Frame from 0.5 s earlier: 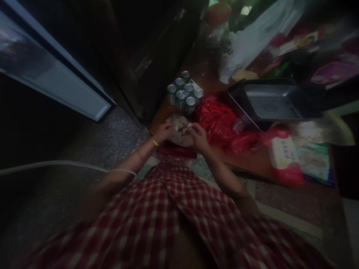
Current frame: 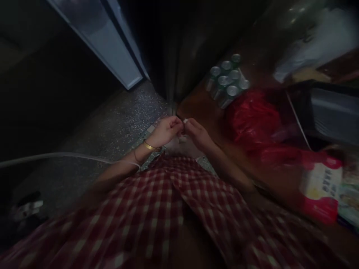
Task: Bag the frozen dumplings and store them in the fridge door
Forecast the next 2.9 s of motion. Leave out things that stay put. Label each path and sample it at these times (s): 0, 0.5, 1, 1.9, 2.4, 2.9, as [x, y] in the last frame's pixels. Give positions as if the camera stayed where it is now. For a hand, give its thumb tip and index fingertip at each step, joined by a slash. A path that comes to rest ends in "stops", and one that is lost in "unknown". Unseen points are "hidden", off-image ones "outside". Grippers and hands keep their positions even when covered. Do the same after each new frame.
clear plastic bag of dumplings: [181, 145] [103, 127] [110, 127] [83, 146] [94, 137] [118, 132]
left hand: [184, 124]/[181, 128] [102, 117]/[117, 121] [106, 120]/[118, 120] [75, 128]/[90, 125] [81, 116]/[97, 121] [95, 62]/[96, 61]
right hand: [185, 122]/[185, 127] [57, 108]/[74, 110] [101, 98]/[101, 102] [80, 137]/[80, 130] [103, 143]/[98, 135] [142, 137]/[140, 134]

